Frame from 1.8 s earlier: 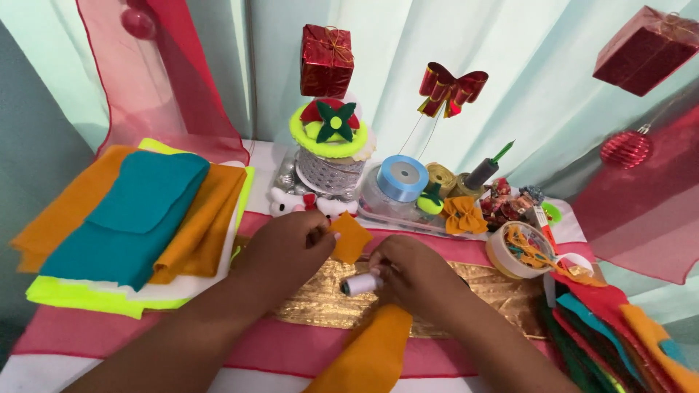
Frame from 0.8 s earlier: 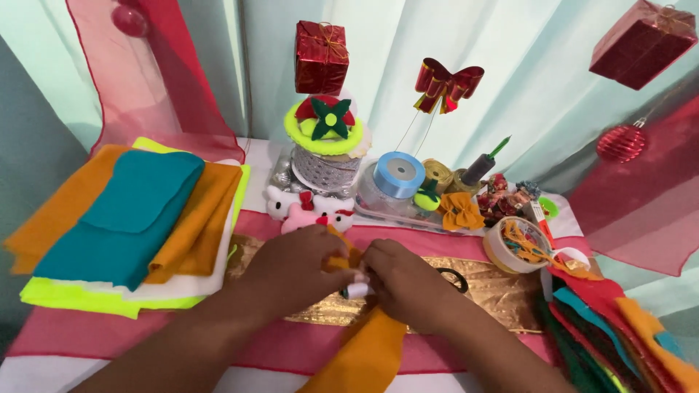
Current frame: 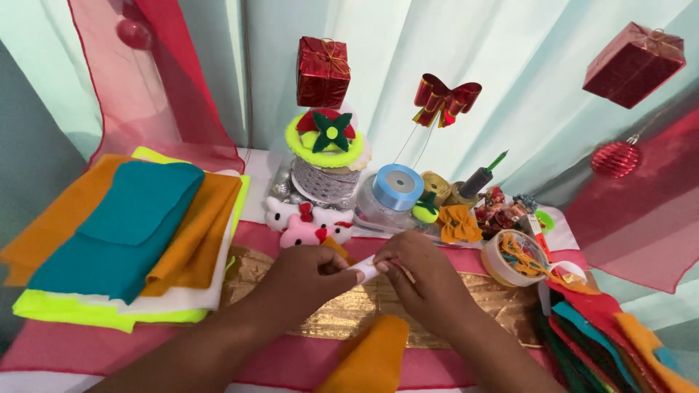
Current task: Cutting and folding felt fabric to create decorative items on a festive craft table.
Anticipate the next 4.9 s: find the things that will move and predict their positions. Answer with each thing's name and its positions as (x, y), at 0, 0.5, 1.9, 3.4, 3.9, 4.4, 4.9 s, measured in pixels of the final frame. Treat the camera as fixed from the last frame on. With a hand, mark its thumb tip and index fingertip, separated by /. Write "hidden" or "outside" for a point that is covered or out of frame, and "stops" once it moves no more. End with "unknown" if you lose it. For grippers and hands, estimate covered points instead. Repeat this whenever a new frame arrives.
small orange felt square: (334, 250) (338, 250) hidden (349, 272) (340, 266) stops
large orange felt piece: (369, 360) (369, 360) (369, 360) (461, 246) (469, 260) (361, 234) (101, 149)
white thread spool: (364, 270) (365, 268) (358, 265) (378, 305) stops
left hand: (363, 275)/(350, 285) (362, 278)/(355, 275) (352, 276)/(347, 271) (334, 257)/(344, 260) (324, 263)/(315, 263) (344, 241)/(335, 228) (129, 157)/(83, 149)
right hand: (380, 262)/(374, 263) (384, 261)/(382, 257) (556, 234)/(548, 234) (530, 257)/(547, 257) (510, 227)/(528, 224) (442, 239)/(447, 246) (437, 246)/(437, 252)

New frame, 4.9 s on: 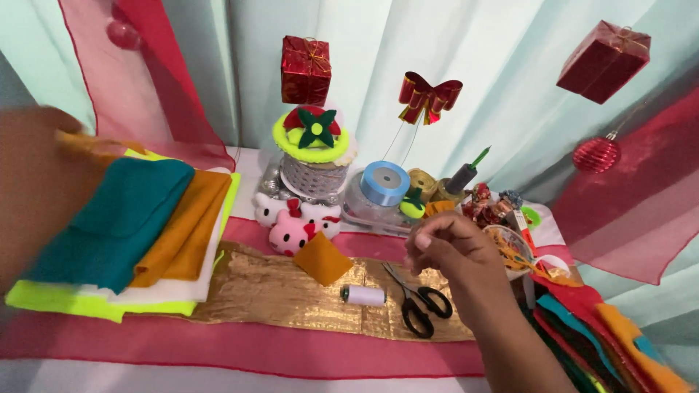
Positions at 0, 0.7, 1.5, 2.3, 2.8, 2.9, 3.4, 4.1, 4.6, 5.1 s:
small orange felt square: (323, 260) (323, 260) (337, 259) (336, 224) (334, 226) (334, 226) (333, 226) (330, 224) (334, 225) (338, 231)
large orange felt piece: (96, 146) (123, 230) stops
black-handled scissors: (415, 299) (415, 299) (413, 293) (376, 256) (369, 259) (369, 260) (370, 258) (372, 256) (375, 256) (374, 247)
left hand: (123, 155)/(79, 147) (307, 219)/(320, 215) (319, 252)/(319, 254) (326, 226)/(333, 212) (325, 228)/(335, 217) (325, 228)/(334, 218) (325, 229)/(333, 215) (322, 226)/(328, 212) (327, 227)/(334, 215) (330, 232)/(338, 218)
right hand: (419, 238)/(419, 245) (386, 272)/(372, 271) (425, 307)/(426, 289) (373, 277)/(374, 265) (371, 281)/(369, 263) (369, 283)/(370, 265) (369, 282)/(368, 263) (368, 281)/(370, 261) (369, 277)/(367, 243) (367, 276)/(369, 223)

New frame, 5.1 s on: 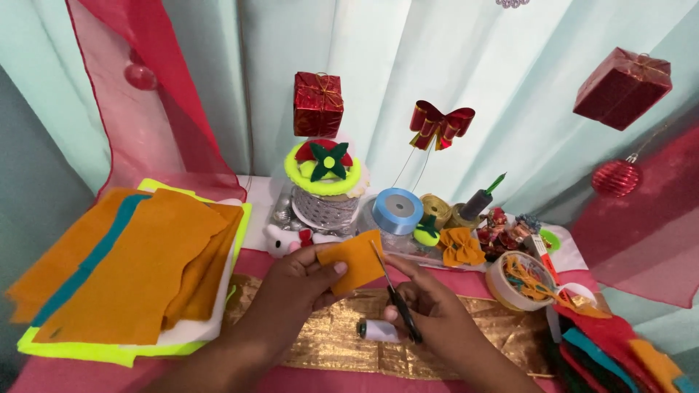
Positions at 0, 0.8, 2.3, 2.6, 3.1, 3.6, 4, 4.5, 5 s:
small orange felt square: (352, 262) (357, 268) (351, 286) (353, 282) (357, 290) (353, 288) (355, 292) (356, 290) (365, 285)
black-handled scissors: (395, 295) (398, 295) (564, 293) (564, 286) (448, 302) (417, 317) (412, 317) (410, 312) (420, 280)
left hand: (344, 264)/(351, 248) (350, 269)/(358, 251) (345, 276)/(355, 267) (352, 280)/(352, 246) (357, 286)/(358, 252) (355, 284)/(356, 254) (356, 287)/(358, 256) (354, 289)/(357, 254) (357, 285)/(362, 259)
right hand: (383, 309)/(382, 251) (384, 309)/(390, 246) (541, 278)/(529, 274) (542, 272)/(563, 232) (465, 324)/(428, 289) (440, 330)/(406, 302) (432, 333)/(404, 301) (431, 335)/(403, 293) (405, 302)/(413, 259)

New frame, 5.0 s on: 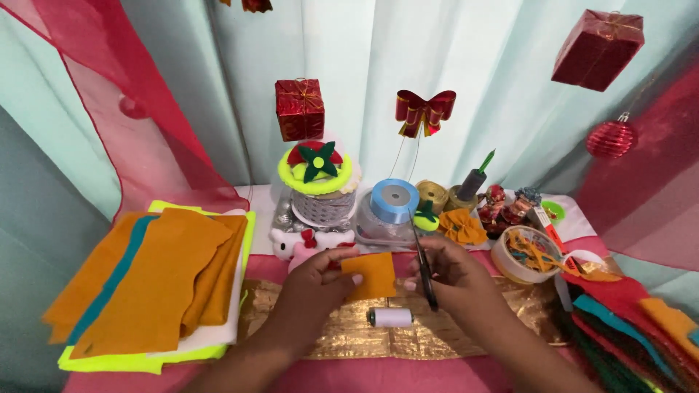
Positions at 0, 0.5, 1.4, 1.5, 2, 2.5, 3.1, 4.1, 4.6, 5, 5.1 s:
small orange felt square: (368, 276) (354, 279) (329, 249) (331, 249) (339, 257) (339, 257) (339, 257) (339, 255) (342, 259) stops
black-handled scissors: (423, 265) (424, 293) (390, 308) (385, 317) (381, 316) (382, 315) (382, 312) (382, 307) stops
left hand: (360, 277)/(363, 251) (347, 264)/(348, 236) (341, 257)/(337, 227) (345, 259)/(339, 225) (355, 271)/(349, 231) (353, 270)/(350, 231) (353, 271)/(347, 228) (352, 269)/(348, 226) (357, 273)/(351, 233) stops
right hand: (410, 288)/(414, 246) (412, 307)/(400, 285) (376, 316)/(378, 311) (370, 322)/(372, 317) (368, 324)/(368, 312) (371, 321)/(369, 309) (371, 319)/(371, 308) (372, 319)/(367, 298) (376, 316)/(372, 265) (370, 319)/(374, 261) (372, 317)/(377, 259)

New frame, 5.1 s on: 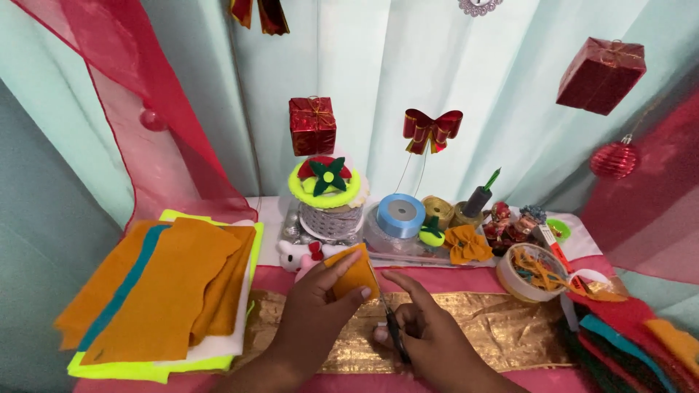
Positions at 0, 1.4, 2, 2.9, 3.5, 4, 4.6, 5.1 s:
small orange felt square: (352, 274) (365, 286) (358, 282) (361, 290) (380, 321) (363, 285) (345, 271) (348, 274)
black-handled scissors: (390, 318) (395, 312) (434, 294) (573, 266) (417, 299) (410, 305) (390, 330) (391, 329)
left hand: (366, 288)/(361, 248) (380, 302)/(373, 260) (361, 290)/(366, 253) (359, 286)/(359, 251) (386, 315)/(385, 270) (371, 290)/(377, 275) (361, 279)/(354, 242) (363, 282)/(356, 244)
right hand: (377, 329)/(383, 271) (383, 321)/(385, 268) (421, 294)/(432, 239) (550, 253)/(558, 259) (401, 320)/(411, 278) (397, 316)/(400, 291) (375, 350)/(375, 320) (377, 341)/(374, 315)

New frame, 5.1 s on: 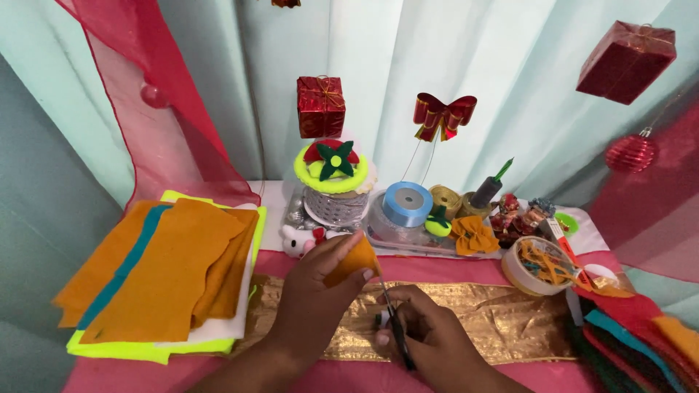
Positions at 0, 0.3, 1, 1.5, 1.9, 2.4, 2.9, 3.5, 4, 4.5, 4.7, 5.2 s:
small orange felt square: (354, 261) (353, 261) (357, 267) (356, 266) (361, 271) (361, 271) (365, 276) (364, 273) (365, 279) (368, 292) (359, 288) (357, 287)
black-handled scissors: (394, 318) (392, 317) (395, 313) (395, 312) (397, 311) (397, 309) (400, 310) (399, 304) (560, 263) (572, 248) (483, 271) (393, 324)
left hand: (370, 270)/(362, 231) (370, 271)/(362, 232) (372, 277)/(368, 238) (374, 276)/(368, 237) (379, 284)/(374, 242) (379, 284)/(374, 242) (381, 290)/(378, 246) (380, 289)/(376, 243) (360, 272)/(367, 237) (379, 279)/(375, 284) (368, 270)/(364, 279) (364, 265)/(357, 271)
right hand: (380, 329)/(378, 304) (378, 328)/(377, 301) (381, 330)/(385, 265) (387, 325)/(387, 264) (389, 321)/(390, 259) (386, 323)/(386, 264) (383, 322)/(389, 260) (384, 317)/(391, 261) (551, 258)/(551, 228) (551, 244)/(581, 239) (482, 273)/(465, 251) (377, 337)/(379, 315)

